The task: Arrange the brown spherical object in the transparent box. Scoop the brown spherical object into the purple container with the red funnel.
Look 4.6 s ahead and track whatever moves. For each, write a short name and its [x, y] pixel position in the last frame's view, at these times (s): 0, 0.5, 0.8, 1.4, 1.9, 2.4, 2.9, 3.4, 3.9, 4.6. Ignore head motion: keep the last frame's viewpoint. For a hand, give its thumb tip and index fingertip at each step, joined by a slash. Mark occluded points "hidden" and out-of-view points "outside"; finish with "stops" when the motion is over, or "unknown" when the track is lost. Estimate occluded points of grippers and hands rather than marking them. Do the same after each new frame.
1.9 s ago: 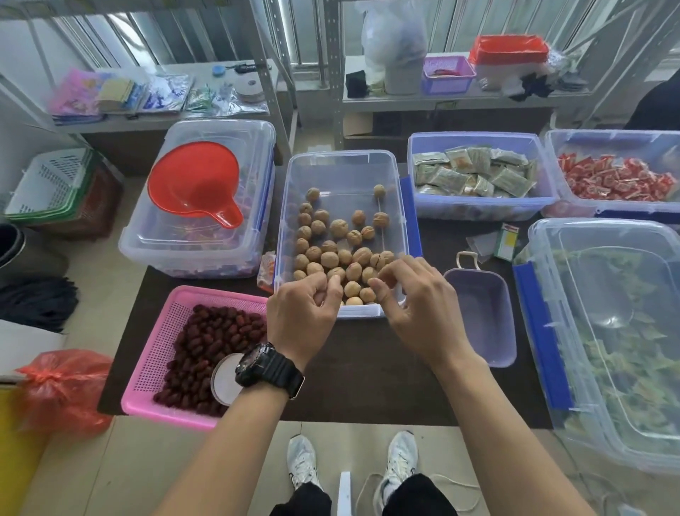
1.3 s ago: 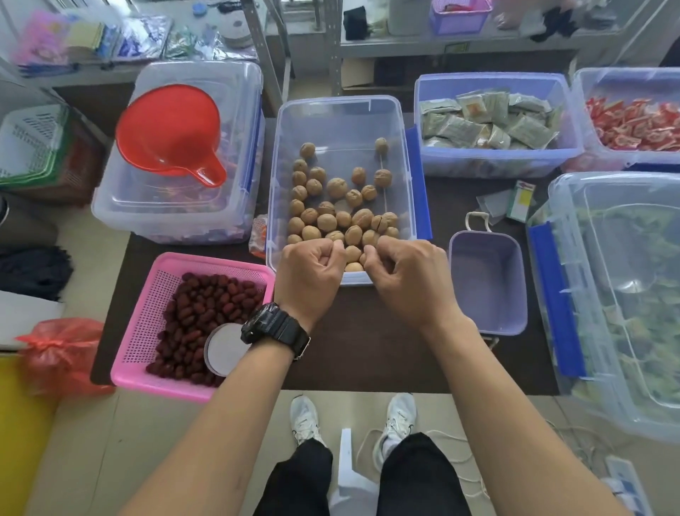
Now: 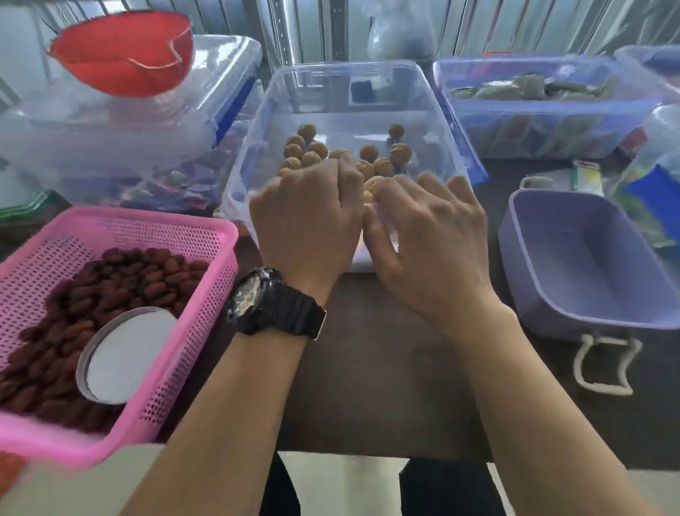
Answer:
red plastic funnel scoop: [125, 51] [125, 51] [125, 51] [125, 51] [125, 51] [129, 48] outside outside outside [361, 87]
left hand: [338, 151]/[338, 200] [349, 150]/[329, 183] [347, 153]/[336, 191] [191, 53]/[231, 112] outside/[176, 66] [159, 74]/[171, 74] [268, 16]/[302, 76] [378, 139]/[398, 145] [298, 222]/[296, 220] [414, 270]/[397, 271]
right hand: [369, 205]/[377, 209] [376, 213]/[385, 225] [381, 209]/[382, 223] [376, 211]/[377, 216] [369, 211]/[385, 223] [370, 210]/[387, 224] [369, 77]/[358, 153] [369, 87]/[347, 118] [448, 52]/[424, 97] [402, 131]/[398, 83]

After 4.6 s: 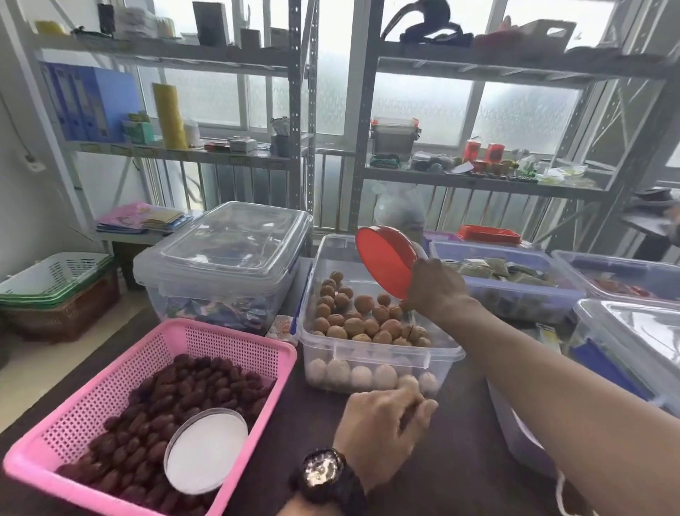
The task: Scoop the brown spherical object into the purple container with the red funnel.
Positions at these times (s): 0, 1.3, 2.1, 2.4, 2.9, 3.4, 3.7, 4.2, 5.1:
red plastic funnel scoop: [387, 261] [406, 259] [381, 281] [381, 294] [357, 301] [362, 273] [410, 267] [496, 294] [577, 381]
bunch of brown walnuts: hidden hidden [368, 310] [369, 319] [342, 308] [369, 279] [409, 271] [511, 305] [574, 403]
left hand: [433, 400]/[418, 399] [503, 429]/[492, 389] [390, 351]/[385, 338] [389, 350]/[385, 340] [393, 352]/[391, 343] [391, 355]/[392, 346] [389, 352]/[388, 342] [410, 367]/[399, 336] [413, 369]/[404, 341]
right hand: [416, 296]/[414, 266] [456, 279]/[449, 269] [403, 294]/[402, 283] [409, 311]/[412, 315] [387, 322]/[377, 322] [392, 299]/[381, 292] [446, 300]/[443, 296] [544, 334]/[547, 328] [633, 442]/[631, 449]

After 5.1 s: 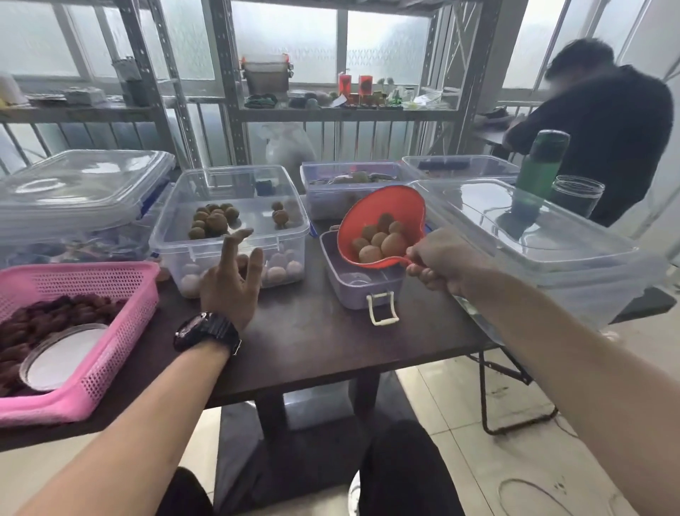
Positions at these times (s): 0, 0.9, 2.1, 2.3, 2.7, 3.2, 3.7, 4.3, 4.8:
red plastic funnel scoop: [381, 227] [364, 221] [217, 181] [210, 193] [207, 200] [255, 155] [357, 170] [385, 226] [371, 207]
bunch of brown walnuts: [378, 240] [356, 266] [356, 266] [356, 266] [356, 266] [356, 266] [356, 266] [356, 266] hidden
bunch of brown walnuts: hidden [210, 221] [210, 221] [201, 223] [204, 208] [246, 161] [344, 175] [373, 245] [359, 258]
left hand: [257, 247]/[249, 229] [217, 236]/[249, 275] [215, 237]/[250, 275] [215, 238]/[250, 276] [215, 237]/[249, 275] stops
right hand: [416, 256]/[410, 258] [409, 247]/[405, 254] [220, 206]/[230, 206] [220, 214]/[220, 212] [236, 213]/[221, 211] [293, 176]/[284, 169] [392, 197]/[388, 188] [421, 249]/[416, 259] [415, 231]/[412, 230]

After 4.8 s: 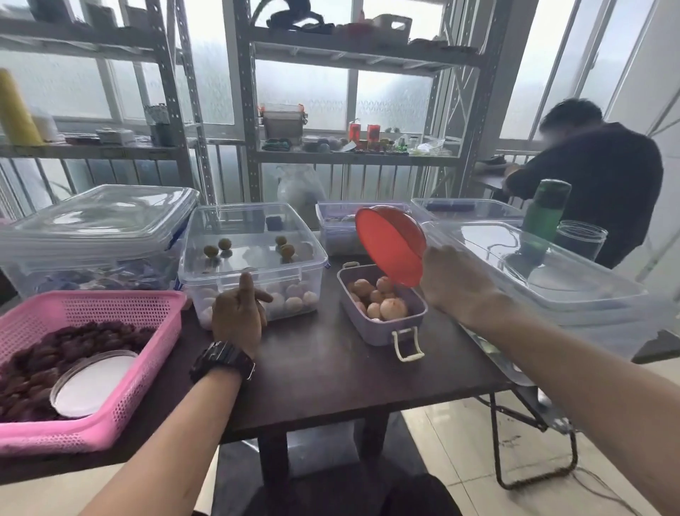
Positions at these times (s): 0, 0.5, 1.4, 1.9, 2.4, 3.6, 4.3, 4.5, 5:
red plastic funnel scoop: [391, 245] [293, 195] [231, 248] [257, 221] [312, 172] [404, 254] [387, 228] [361, 188] [262, 228]
bunch of brown walnuts: hidden hidden [218, 274] [242, 232] [291, 178] [389, 282] [374, 282] [374, 282] hidden
left hand: [241, 270]/[271, 302] [245, 272]/[274, 305] [242, 269]/[274, 304] [242, 269]/[274, 302] [246, 272]/[272, 308] [260, 272]/[286, 306] [236, 271]/[271, 303] [241, 271]/[272, 303] [244, 272]/[272, 302]
right hand: [434, 269]/[430, 267] [330, 214]/[329, 212] [263, 258]/[254, 262] [289, 235]/[280, 237] [347, 190]/[340, 190] [442, 279]/[438, 286] [429, 249]/[429, 250] [399, 212]/[402, 216] [285, 226]/[283, 222]

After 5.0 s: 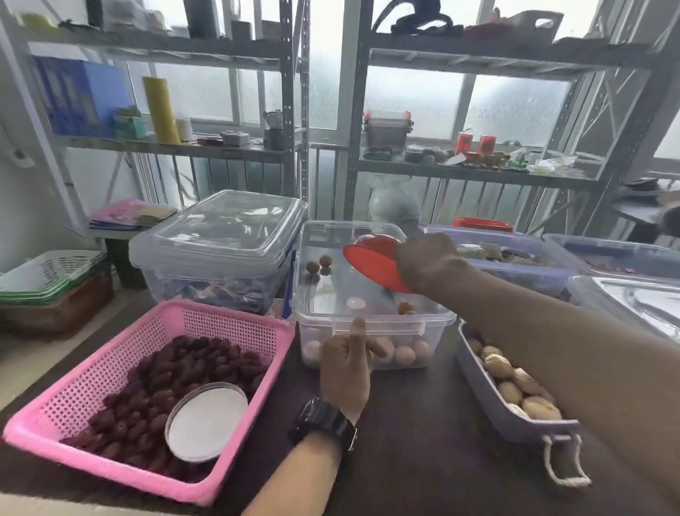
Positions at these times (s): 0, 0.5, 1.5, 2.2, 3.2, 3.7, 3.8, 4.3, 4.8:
red plastic funnel scoop: [379, 263] [360, 285] [473, 241] [557, 321] [366, 262] [332, 279] [333, 281] [383, 235] [550, 290]
bunch of brown walnuts: hidden [319, 301] [446, 249] [546, 358] hidden hidden hidden hidden hidden
pair of brown walnuts: hidden hidden [315, 296] [315, 296] [315, 296] [311, 299] [323, 299] [361, 241] [521, 308]
right hand: [407, 265]/[402, 257] [400, 297]/[406, 306] [519, 264]/[519, 272] [633, 357]/[648, 381] [405, 278]/[399, 274] [368, 287]/[357, 297] [370, 291]/[359, 296] [415, 261]/[414, 264] [605, 321]/[609, 339]

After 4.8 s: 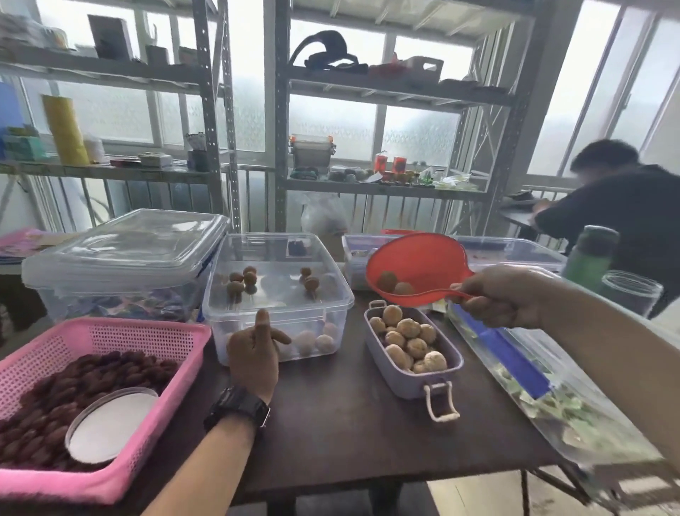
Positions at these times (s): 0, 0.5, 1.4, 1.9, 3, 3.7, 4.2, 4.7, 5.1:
red plastic funnel scoop: [418, 269] [462, 291] [432, 278] [427, 279] [402, 289] [405, 284] [391, 242] [297, 257] [257, 250]
pair of brown walnuts: [395, 284] [446, 318] [416, 310] [412, 314] [412, 314] [412, 314] [412, 314] hidden hidden
right hand: [457, 288]/[456, 299] [502, 315]/[507, 333] [470, 297]/[477, 311] [473, 296]/[472, 294] [467, 296]/[455, 294] [467, 293]/[455, 290] [437, 269]/[439, 279] [319, 274]/[321, 261] [268, 271]/[274, 262]

